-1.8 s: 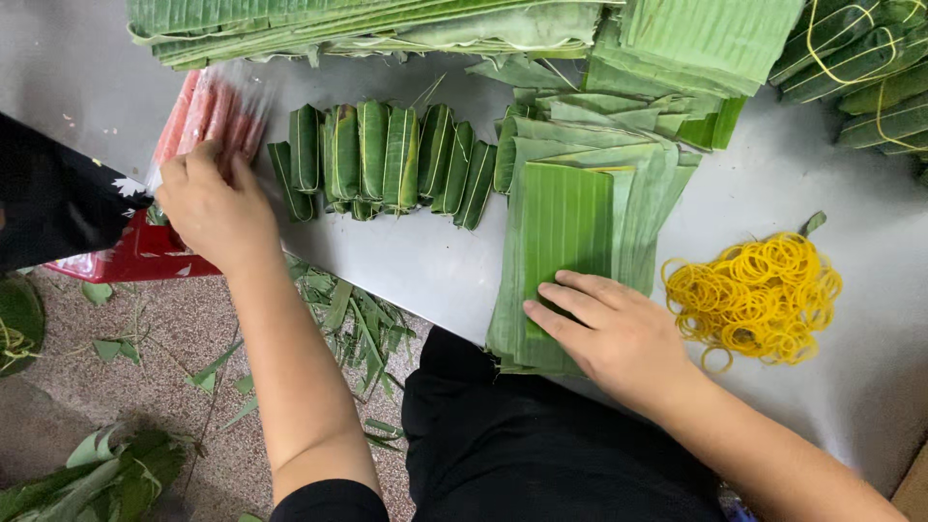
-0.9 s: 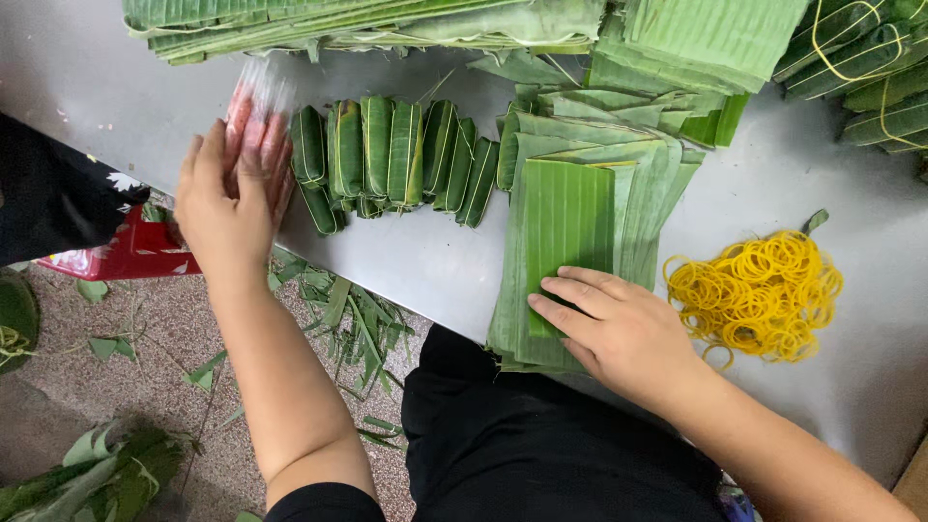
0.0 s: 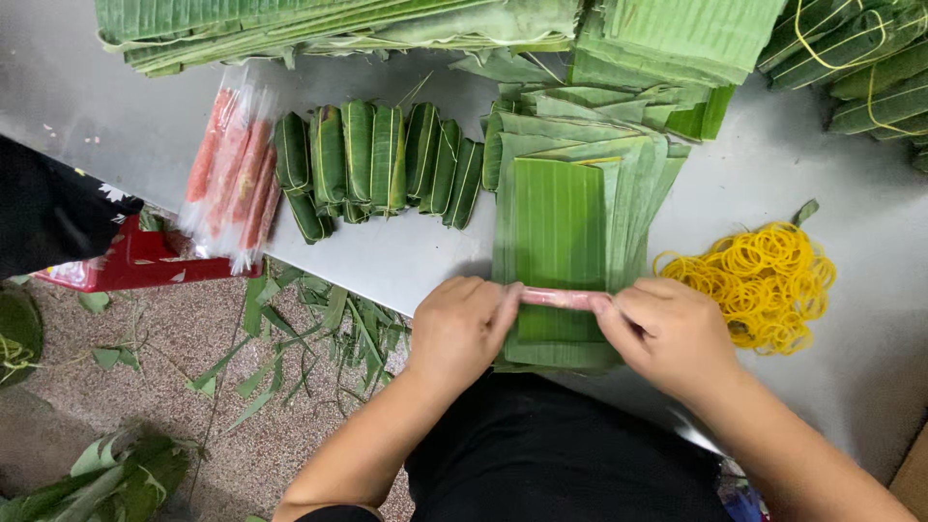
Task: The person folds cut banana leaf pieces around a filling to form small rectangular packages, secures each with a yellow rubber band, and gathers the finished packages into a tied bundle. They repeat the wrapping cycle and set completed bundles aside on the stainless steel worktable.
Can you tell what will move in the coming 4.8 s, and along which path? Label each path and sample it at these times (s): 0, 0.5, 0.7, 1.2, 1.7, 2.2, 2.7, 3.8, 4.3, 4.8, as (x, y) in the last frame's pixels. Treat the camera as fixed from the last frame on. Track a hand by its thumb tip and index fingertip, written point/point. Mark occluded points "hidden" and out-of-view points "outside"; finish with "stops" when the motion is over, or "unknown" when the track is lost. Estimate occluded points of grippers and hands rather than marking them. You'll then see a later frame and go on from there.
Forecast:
banana leaf wrapper piece: (558, 246) (559, 233) (559, 229) (554, 217) (553, 209) (561, 276) (558, 262) (552, 215) (539, 281) (583, 326)
outer banana leaf piece: (558, 354) (558, 354) (558, 354) (558, 354) (564, 272) (568, 281) (563, 265) (557, 216) hidden hidden
left hand: (516, 292)/(499, 306) (549, 313)/(551, 283) (539, 309)/(547, 277) (534, 281)/(532, 255) (544, 371)/(553, 342) (544, 289)/(544, 264) (545, 288)/(542, 259) (538, 245)/(543, 192) (552, 288)/(545, 222) (557, 386)/(565, 245)
right hand: (596, 305)/(619, 320) (586, 314)/(582, 291) (584, 308)/(584, 284) (579, 274)/(570, 243) (575, 258)/(565, 221) (577, 297)/(588, 269) (569, 294)/(573, 265) (570, 240)/(571, 193) (566, 315)/(566, 254) (590, 376)/(591, 285)

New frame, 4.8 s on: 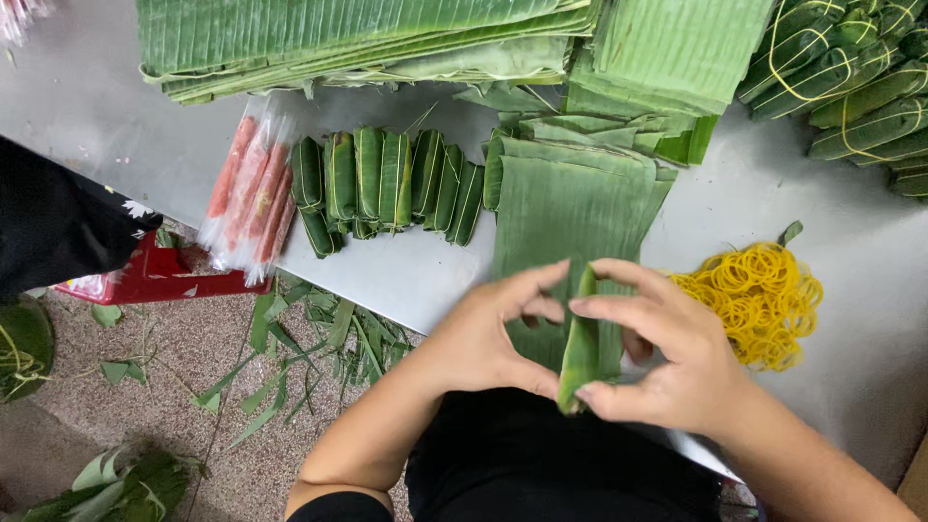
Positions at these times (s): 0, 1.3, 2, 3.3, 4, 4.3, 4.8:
banana leaf wrapper piece: (580, 341) (583, 355) (576, 359) (520, 281) (562, 310) (550, 371) (412, 284)
yellow rubber band: hidden hidden hidden (548, 322) (556, 325) (584, 351) hidden
left hand: (556, 400)/(563, 263) (553, 366)/(593, 315) (580, 419)/(574, 303) (509, 317)/(541, 240) (587, 363)/(545, 259) (547, 440)/(579, 302) (449, 292)/(414, 219)
right hand: (587, 390)/(587, 301) (600, 343)/(573, 325) (660, 283)/(668, 264) (570, 403)/(576, 371) (578, 371)/(551, 322) (587, 336)/(555, 323) (487, 248)/(501, 234)

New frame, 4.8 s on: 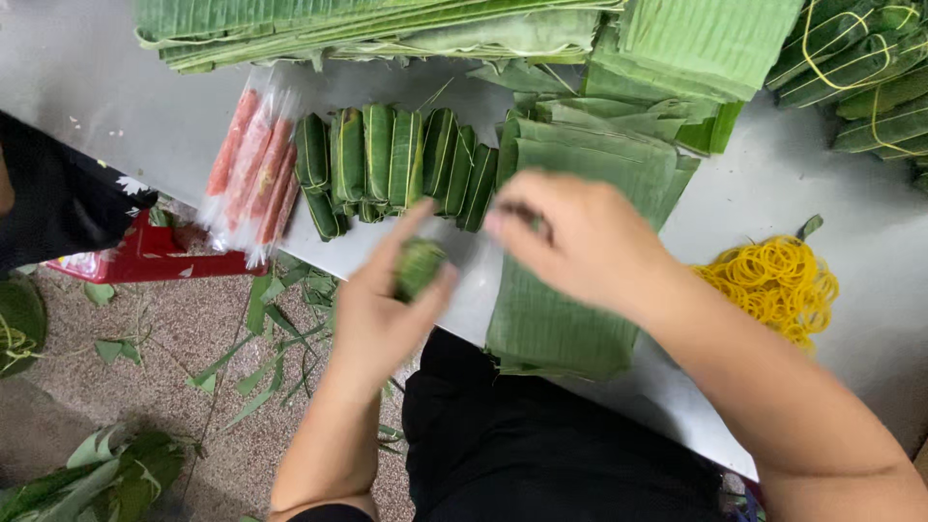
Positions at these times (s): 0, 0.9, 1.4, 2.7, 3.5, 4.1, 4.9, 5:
bundle of banana leaf packages: hidden (474, 176) (566, 241) (518, 366) (407, 351) (406, 346) (429, 305) (419, 319)
yellow rubber band: hidden hidden hidden hidden hidden (797, 282) (430, 351) (379, 360)
left hand: (454, 279)/(420, 203) (501, 174)/(389, 86) (590, 327)/(479, 168) (538, 408)/(477, 281) (461, 379)/(357, 332) (456, 375)/(346, 325) (455, 369)/(373, 310) (455, 361)/(362, 307)
right hand: (495, 235)/(510, 221) (504, 132)/(540, 125) (567, 335)/(638, 154) (544, 387)/(488, 261) (743, 263)/(736, 254) (801, 290)/(814, 275) (376, 397)/(375, 380) (416, 404)/(423, 406)

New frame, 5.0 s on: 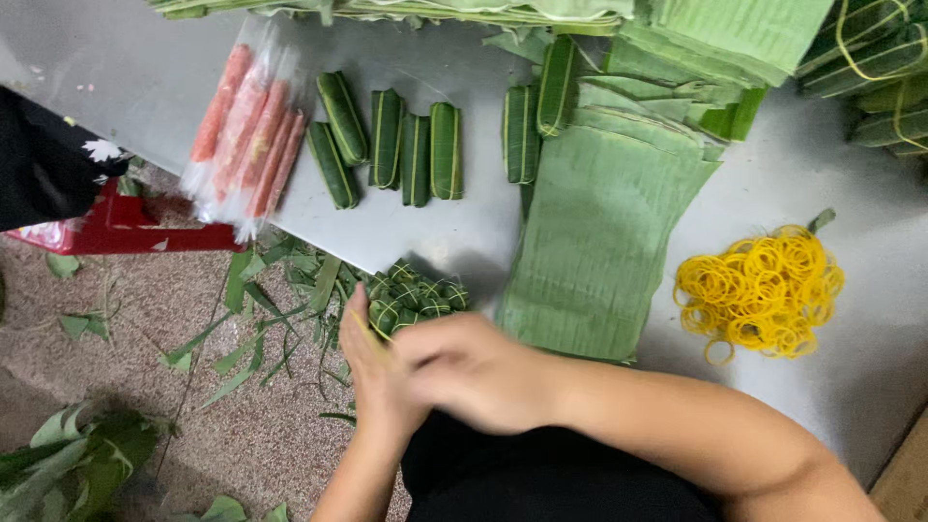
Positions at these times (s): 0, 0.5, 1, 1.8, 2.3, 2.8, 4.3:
bundle of banana leaf packages: (413, 302) (409, 334) (406, 328) (605, 242) (608, 226) (588, 228) hidden
yellow rubber band: (377, 344) (409, 363) (447, 379) (598, 195) (586, 191) (579, 179) hidden
left hand: (448, 345)/(354, 288) (463, 349)/(357, 305) (463, 353)/(357, 319) (568, 309)/(581, 259) (574, 315)/(618, 269) (584, 301)/(538, 167) (516, 219)/(496, 162)
right hand: (414, 389)/(420, 391) (374, 296)/(368, 287) (483, 338)/(455, 314) (640, 313)/(636, 260) (629, 282)/(656, 260) (626, 293)/(659, 189) outside

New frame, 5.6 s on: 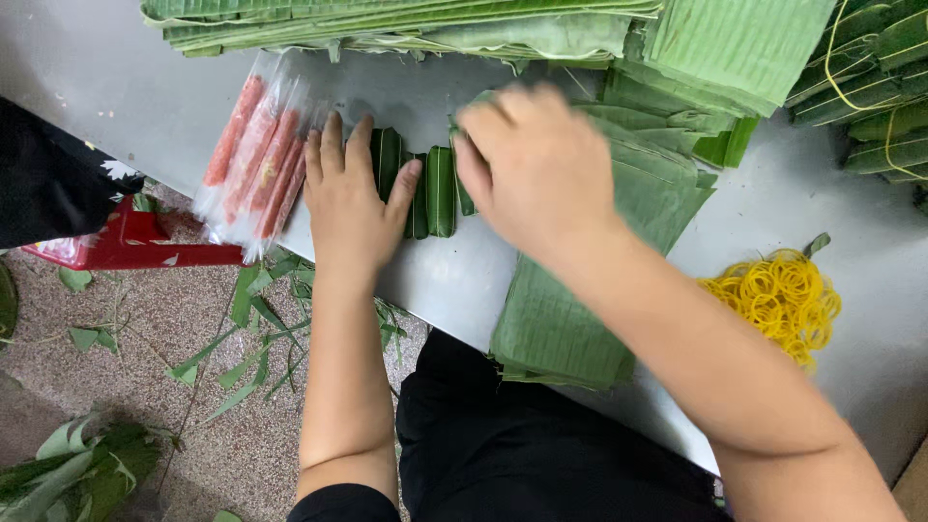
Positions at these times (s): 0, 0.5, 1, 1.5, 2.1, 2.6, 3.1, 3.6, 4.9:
small banana leaf package: (464, 181) (473, 161) stops
large banana leaf sheet: hidden hidden hidden (552, 130) (568, 173) (570, 168) (513, 181) (574, 242) (588, 266)
left hand: (415, 160)/(361, 114) (488, 231)/(491, 195) (460, 243)/(516, 176) (408, 177)/(425, 149) (412, 205)/(437, 172) (475, 213)/(487, 190) (452, 233)/(479, 203) (543, 268)/(520, 224) (241, 157)/(370, 80)

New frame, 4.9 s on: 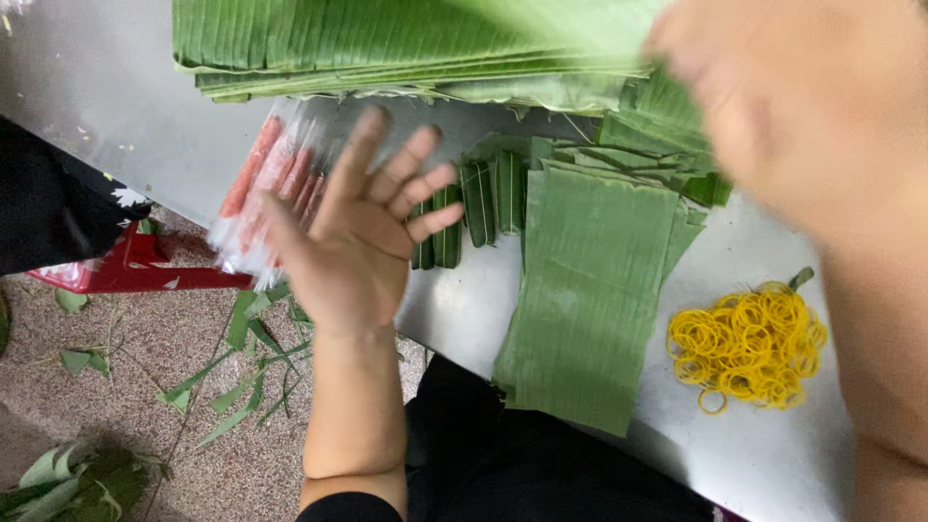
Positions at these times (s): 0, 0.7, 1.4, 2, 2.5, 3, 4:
large banana leaf sheet: hidden (513, 147) (561, 196) (537, 212) (444, 259) (454, 247) (498, 269)
left hand: (260, 193)/(382, 122) (406, 216)/(408, 191) (407, 289)/(424, 269) (489, 277)/(494, 249) (444, 284)/(424, 208) (442, 250)/(470, 229) (500, 283)/(510, 272)

